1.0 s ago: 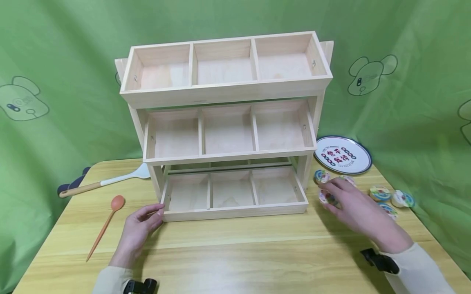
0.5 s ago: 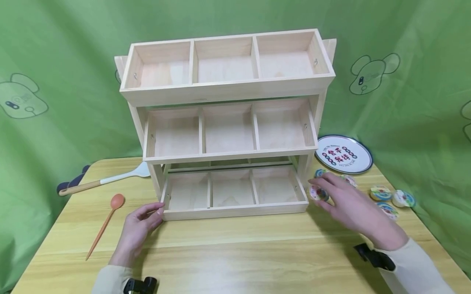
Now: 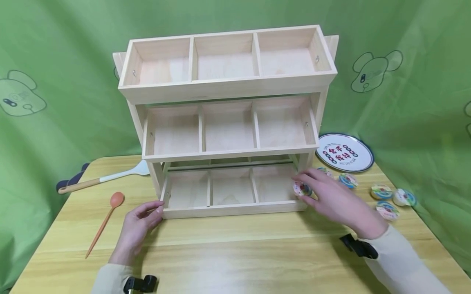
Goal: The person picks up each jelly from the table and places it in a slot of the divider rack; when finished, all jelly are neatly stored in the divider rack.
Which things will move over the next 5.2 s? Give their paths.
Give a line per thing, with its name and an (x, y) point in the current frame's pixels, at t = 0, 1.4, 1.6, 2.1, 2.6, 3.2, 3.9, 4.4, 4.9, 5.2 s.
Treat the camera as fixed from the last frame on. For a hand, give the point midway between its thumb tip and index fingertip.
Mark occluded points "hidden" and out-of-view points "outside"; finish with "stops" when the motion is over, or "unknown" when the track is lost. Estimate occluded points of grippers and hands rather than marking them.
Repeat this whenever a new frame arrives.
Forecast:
small colorful jelly cup: (302, 189) (273, 187) (268, 186) (256, 185) (243, 185) (231, 187) (210, 185) (190, 192) (179, 197) (176, 200)
right hand: (306, 186) (277, 185) (272, 184) (259, 185) (246, 185) (235, 187) (214, 185) (196, 191) (187, 197) (185, 199)

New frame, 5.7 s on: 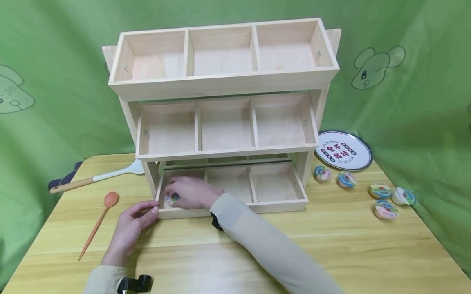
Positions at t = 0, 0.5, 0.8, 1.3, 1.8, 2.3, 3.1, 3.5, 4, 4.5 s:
right hand: (182, 198) (193, 194) (198, 193) (219, 192) (236, 193) (256, 190) (282, 188) (298, 187) (323, 181) (344, 173)

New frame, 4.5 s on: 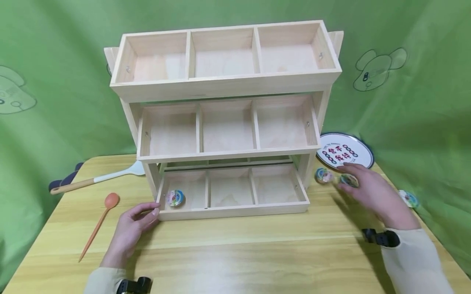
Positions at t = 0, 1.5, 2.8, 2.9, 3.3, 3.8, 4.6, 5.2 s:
small colorful jelly cup: (347, 181) (350, 183) (341, 188) (339, 188) (329, 190) (310, 191) (287, 191) (271, 191)
right hand: (345, 175) (352, 181) (342, 187) (340, 187) (331, 189) (313, 191) (290, 191) (274, 193)

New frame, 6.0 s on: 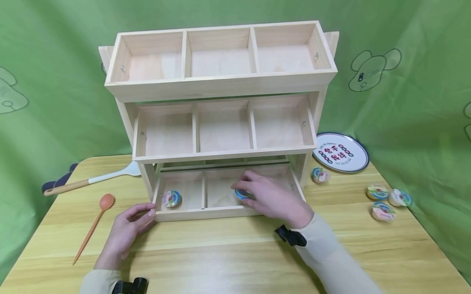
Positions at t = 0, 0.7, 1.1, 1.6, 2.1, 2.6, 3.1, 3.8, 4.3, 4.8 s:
small colorful jelly cup: (244, 193) (215, 193) (198, 193) (187, 198) (186, 199) (189, 199) stops
right hand: (247, 195) (219, 193) (205, 195) (194, 199) (194, 200) (196, 197) (202, 198) (231, 192) (265, 190) (300, 187)

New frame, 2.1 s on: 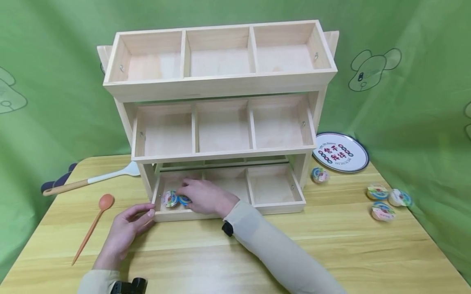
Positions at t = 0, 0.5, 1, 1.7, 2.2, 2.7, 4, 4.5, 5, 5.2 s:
right hand: (193, 200) (196, 197) (202, 198) (231, 192) (264, 190) (299, 187) (325, 174) (324, 174) (328, 176) (329, 178)

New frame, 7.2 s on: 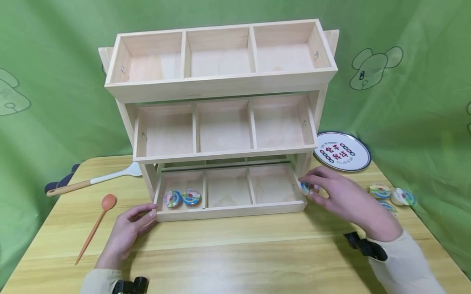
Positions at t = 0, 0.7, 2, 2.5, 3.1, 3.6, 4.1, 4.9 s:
small colorful jelly cup: (308, 188) (294, 191) (261, 191) (241, 192) (222, 196) (216, 197) stops
right hand: (314, 187) (300, 192) (267, 191) (248, 192) (229, 196) (223, 198) (222, 197) (240, 190)

